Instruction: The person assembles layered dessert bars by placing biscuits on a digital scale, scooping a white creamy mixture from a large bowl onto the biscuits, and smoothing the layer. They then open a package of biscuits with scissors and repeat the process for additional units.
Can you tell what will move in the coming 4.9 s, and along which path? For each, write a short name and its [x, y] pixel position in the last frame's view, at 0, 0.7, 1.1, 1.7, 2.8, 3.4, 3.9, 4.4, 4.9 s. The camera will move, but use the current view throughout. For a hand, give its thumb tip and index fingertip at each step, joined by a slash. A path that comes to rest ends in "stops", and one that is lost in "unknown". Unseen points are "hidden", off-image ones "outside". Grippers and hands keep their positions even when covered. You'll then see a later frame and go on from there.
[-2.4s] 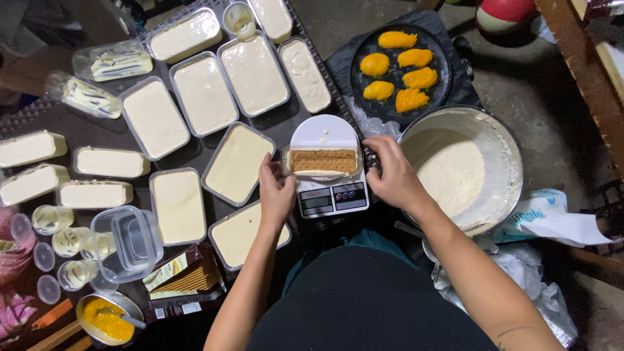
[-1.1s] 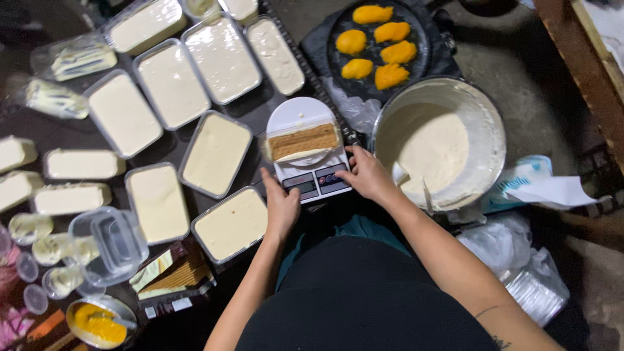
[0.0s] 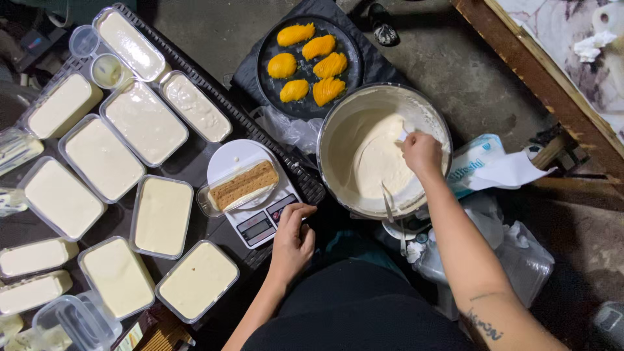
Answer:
white plastic measuring scoop: [405, 137] [349, 153] [340, 167] [340, 169] [356, 192] [360, 179] [350, 183] [357, 171] [358, 168]
left hand: [308, 227]/[314, 209] [291, 234]/[296, 220] [273, 244]/[279, 229] [271, 250]/[277, 236] [272, 262]/[276, 247] [271, 254]/[274, 240] [268, 255]/[272, 242] [239, 238]/[237, 232] [201, 209]/[203, 211]
right hand: [408, 140]/[406, 146] [360, 166]/[358, 160] [364, 181]/[361, 183] [370, 186]/[365, 187] [379, 164]/[375, 167] [394, 192]/[390, 188] [380, 205]/[374, 204] [378, 201]/[373, 197] [377, 201]/[373, 198]

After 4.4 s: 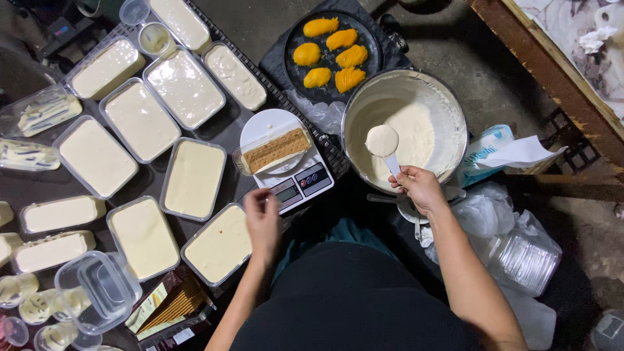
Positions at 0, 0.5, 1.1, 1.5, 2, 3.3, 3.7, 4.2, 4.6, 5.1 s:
white plastic measuring scoop: [382, 141] [384, 139] [388, 136] [392, 125] [377, 141] [236, 168] [226, 172] [263, 152] [264, 146] [229, 161]
left hand: [272, 196]/[269, 190] [234, 168]/[235, 171] [240, 181]/[227, 183] [269, 201]/[255, 198] [279, 209]/[270, 200] [239, 185]/[238, 178] [238, 185]/[239, 178] [235, 187]/[235, 179] stops
right hand: [398, 175]/[392, 173] [398, 175]/[393, 173] [399, 173]/[394, 169] [408, 166]/[403, 160] [387, 171]/[383, 169] [276, 200]/[281, 191] [267, 199]/[272, 191] [295, 185]/[299, 182] [299, 182]/[300, 178] [271, 192]/[271, 188]

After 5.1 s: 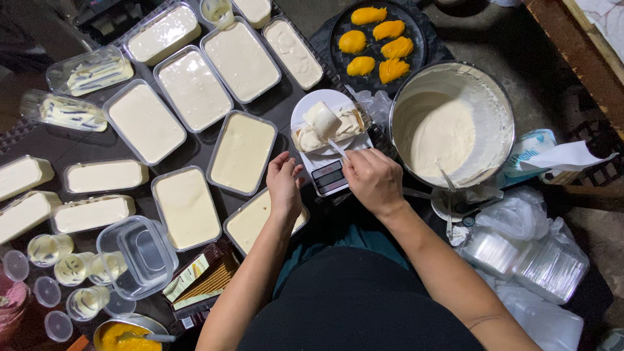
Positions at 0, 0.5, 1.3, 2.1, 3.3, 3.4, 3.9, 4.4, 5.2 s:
narrow clear plastic dessert container: [330, 130] [330, 130] [330, 130] [330, 130] [346, 132] [338, 134] [340, 135] [339, 130] [324, 125]
white plastic measuring scoop: [323, 121] [336, 117] [409, 98] [426, 154] [442, 151] [442, 151] [442, 151] hidden hidden
left hand: [292, 160]/[289, 154] [293, 160]/[289, 154] [291, 159]/[288, 151] [292, 153]/[290, 146] [291, 134]/[286, 130] [293, 133]/[286, 130] [290, 138]/[287, 133] [288, 138]/[279, 132] [237, 304]/[232, 302]
right hand: [348, 160]/[348, 155] [357, 155]/[356, 149] [437, 142]/[425, 143] [439, 138]/[438, 136] [390, 125]/[390, 94] [389, 129]/[388, 95] [387, 127]/[387, 96] [385, 118]/[384, 89] [228, 274]/[219, 275]

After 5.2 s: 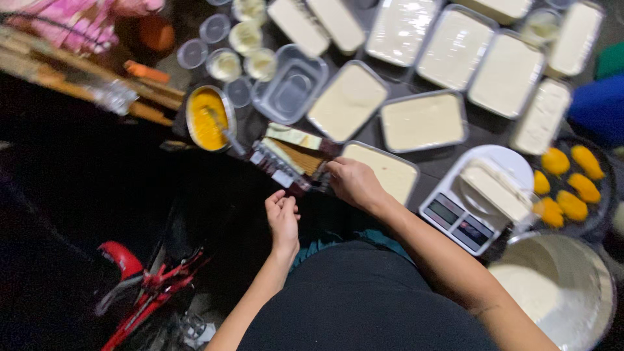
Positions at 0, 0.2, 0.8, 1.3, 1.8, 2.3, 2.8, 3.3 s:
left hand: [293, 198]/[286, 192] [282, 189]/[267, 186] [300, 172]/[263, 181] [297, 171]/[274, 178] [303, 171]/[275, 181] [302, 172]/[272, 181] [302, 176]/[278, 181] [297, 186]/[255, 177]
right hand: [332, 179]/[326, 172] [309, 175]/[307, 167] [305, 170]/[301, 161] [301, 171]/[295, 160] [308, 173]/[305, 165] [312, 174]/[307, 166] [311, 174]/[313, 167] [388, 158]/[390, 156]

